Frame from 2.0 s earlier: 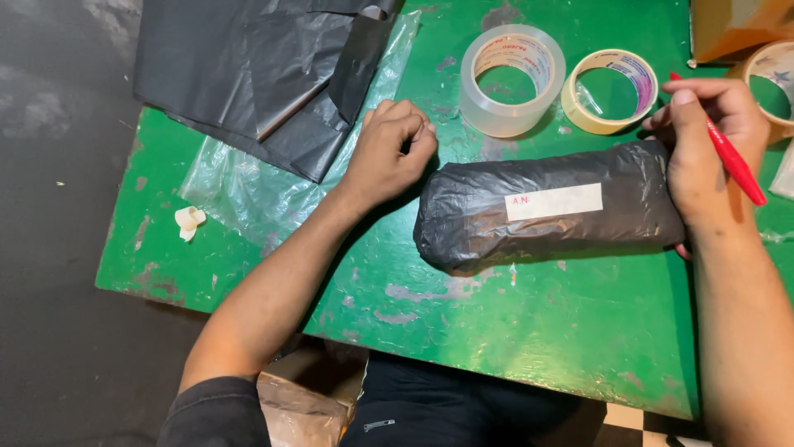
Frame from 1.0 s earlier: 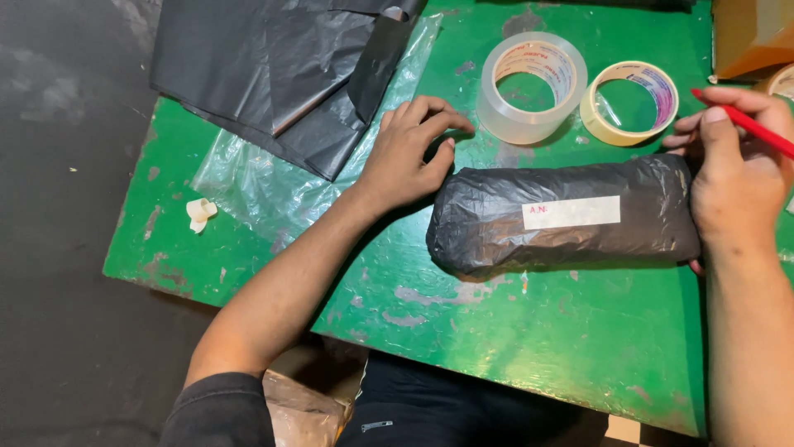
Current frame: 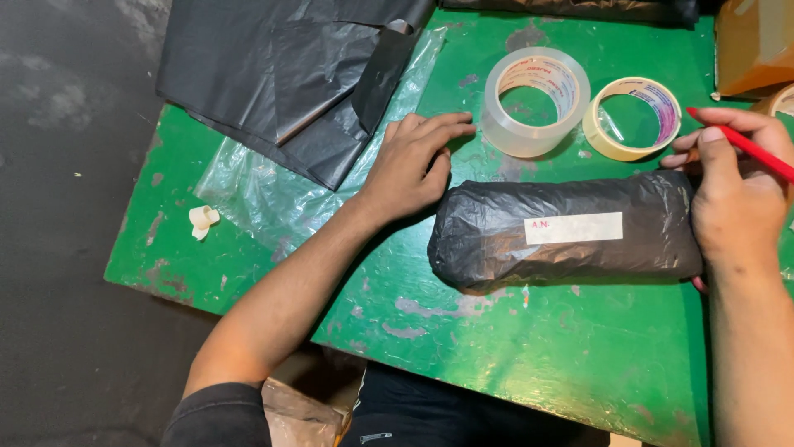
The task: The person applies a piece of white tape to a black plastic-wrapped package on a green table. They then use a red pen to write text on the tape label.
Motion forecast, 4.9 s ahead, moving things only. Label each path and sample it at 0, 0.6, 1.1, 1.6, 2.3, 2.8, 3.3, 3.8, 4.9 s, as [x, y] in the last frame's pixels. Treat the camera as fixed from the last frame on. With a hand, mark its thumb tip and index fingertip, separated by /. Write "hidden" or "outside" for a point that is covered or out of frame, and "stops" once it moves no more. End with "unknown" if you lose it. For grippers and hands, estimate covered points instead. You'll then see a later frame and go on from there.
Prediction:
black plastic-wrapped package with white label: [566, 230] [566, 230] [566, 230] [566, 230] [566, 230] [573, 222] [574, 213] [572, 215] [581, 216]
red pen: [747, 145] [743, 146] [745, 147] [750, 151] [748, 149] [690, 272] [696, 241] [707, 232] [688, 249]
left hand: [439, 157]/[475, 133] [451, 153]/[473, 129] [447, 150]/[465, 140] [458, 150]/[462, 123] [492, 198]/[503, 168] [533, 263]/[529, 189] [537, 251]/[536, 183] [531, 250]/[550, 201] [536, 286]/[572, 247]
right hand: [710, 129]/[709, 119] [708, 130]/[707, 120] [708, 131]/[702, 120] [707, 130]/[703, 118] outside/[765, 113] [656, 226]/[632, 230] [636, 188]/[658, 218] [632, 171]/[639, 190] [625, 182]/[616, 235]

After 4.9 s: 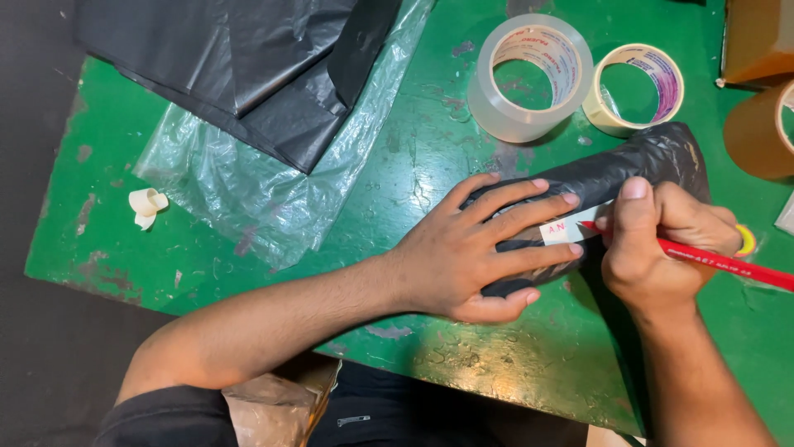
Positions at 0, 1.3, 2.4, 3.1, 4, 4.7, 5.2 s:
red pen: [697, 256] [705, 260] [701, 249] [704, 251] [718, 258] stops
left hand: [535, 290]/[579, 252] [530, 277]/[578, 250] [531, 279]/[581, 252] [530, 281]/[580, 252] [532, 280]/[584, 251] [532, 280]/[584, 251] [528, 284]/[575, 218]
right hand: [636, 179]/[619, 235] [670, 182]/[628, 224] [637, 176]/[621, 231] [634, 178]/[639, 241] [628, 181]/[639, 241] stops

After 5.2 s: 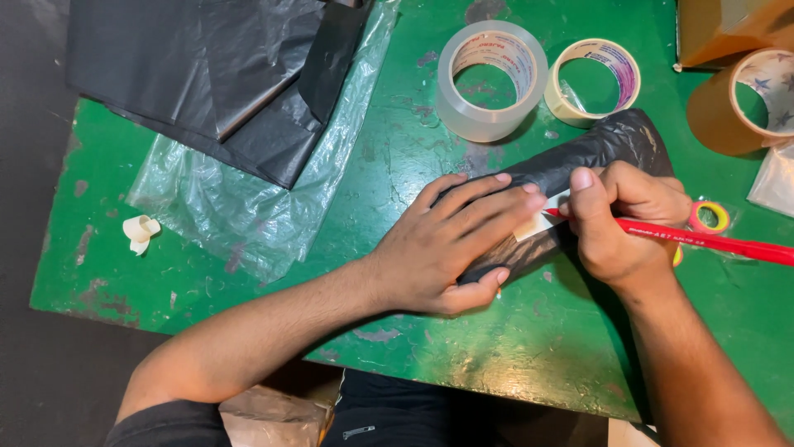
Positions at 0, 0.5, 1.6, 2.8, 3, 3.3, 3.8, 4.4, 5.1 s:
left hand: [501, 276]/[534, 208] [502, 274]/[540, 210] [502, 273]/[545, 228] [503, 273]/[539, 222] [503, 273]/[541, 222] [502, 272]/[538, 218] [503, 273]/[538, 211] [503, 274]/[536, 212] [503, 275]/[525, 196]

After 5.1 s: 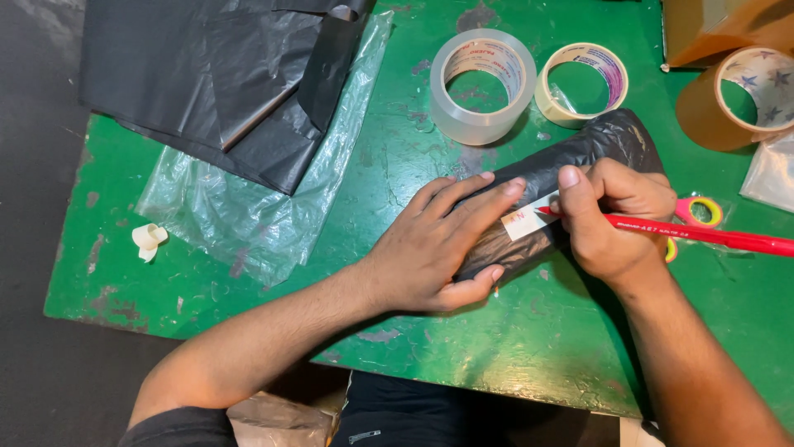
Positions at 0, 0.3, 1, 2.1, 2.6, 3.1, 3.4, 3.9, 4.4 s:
red pen: [670, 230] [671, 228] [674, 232] [656, 225] [656, 223] [658, 224] [665, 226] [695, 230] [678, 228]
left hand: [498, 273]/[516, 194] [498, 271]/[525, 201] [455, 200]/[465, 210] [425, 150]/[436, 161] [424, 147]/[446, 161] [459, 195]/[479, 184] [461, 196]/[480, 185] [464, 194]/[482, 180] [469, 203]/[485, 184]

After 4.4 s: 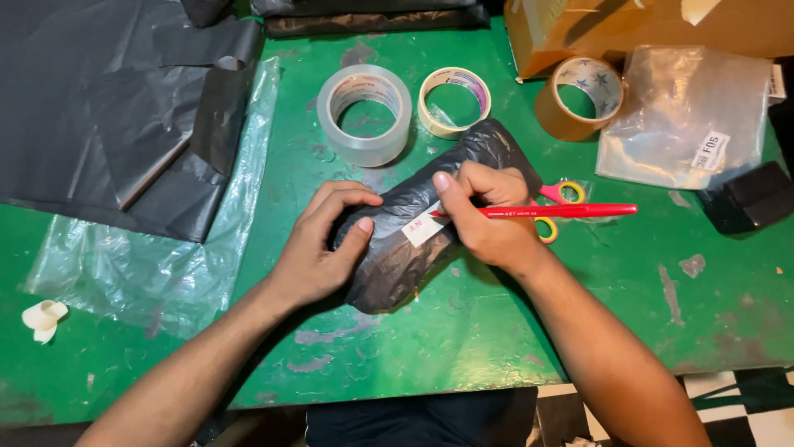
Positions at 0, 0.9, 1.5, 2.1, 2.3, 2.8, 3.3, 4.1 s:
black plastic-wrapped package with white label: [432, 216] [431, 215] [429, 213] [426, 213] [430, 219] [448, 235] [436, 222] [368, 244]
red pen: [535, 211] [543, 211] [543, 210] [542, 206] [539, 204] [544, 201] [637, 137] [543, 176]
left hand: [368, 220]/[380, 201] [366, 221]/[375, 200] [366, 221]/[375, 200] [367, 219]/[374, 199] [367, 217]/[373, 192] [420, 192]/[419, 176] [394, 188]/[401, 175] [270, 126]/[285, 128]
right hand: [439, 174]/[461, 215] [439, 170]/[464, 216] [438, 167]/[463, 215] [440, 163]/[466, 211] [446, 163]/[464, 205] [460, 155]/[462, 196] [668, 78]/[589, 128] [498, 122]/[483, 118]

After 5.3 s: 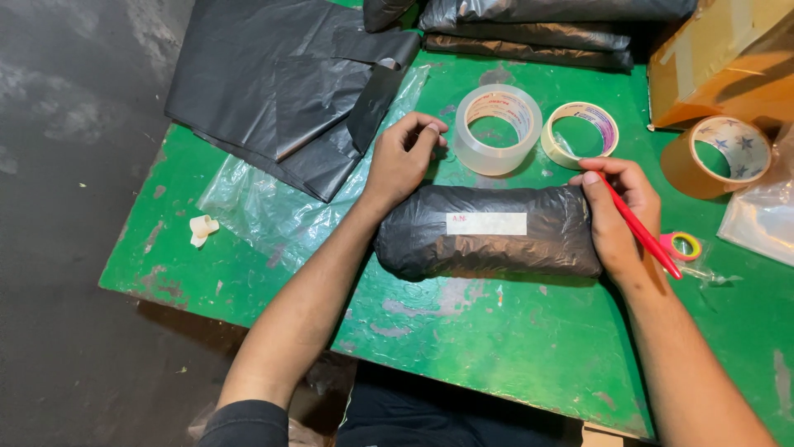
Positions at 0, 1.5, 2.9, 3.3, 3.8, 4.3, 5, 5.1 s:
black plastic-wrapped package with white label: [489, 232] [489, 232] [489, 232] [489, 232] [489, 232] [488, 245] [483, 247] [481, 250]
red pen: [634, 223] [632, 225] [633, 225] [634, 226] [630, 223] [625, 246] [618, 285] [613, 289]
left hand: [434, 126]/[445, 132] [417, 147]/[430, 142] [412, 156]/[422, 102] [422, 154]/[434, 146] [425, 151]/[424, 150] [406, 259]/[398, 224] [409, 236]/[386, 194] [409, 241]/[384, 196]
right hand: [589, 173]/[586, 165] [582, 176]/[579, 165] [586, 175]/[582, 166] [585, 175]/[581, 166] [584, 176]/[578, 163] [598, 194]/[589, 183] [610, 223]/[593, 219] [609, 228]/[590, 221]

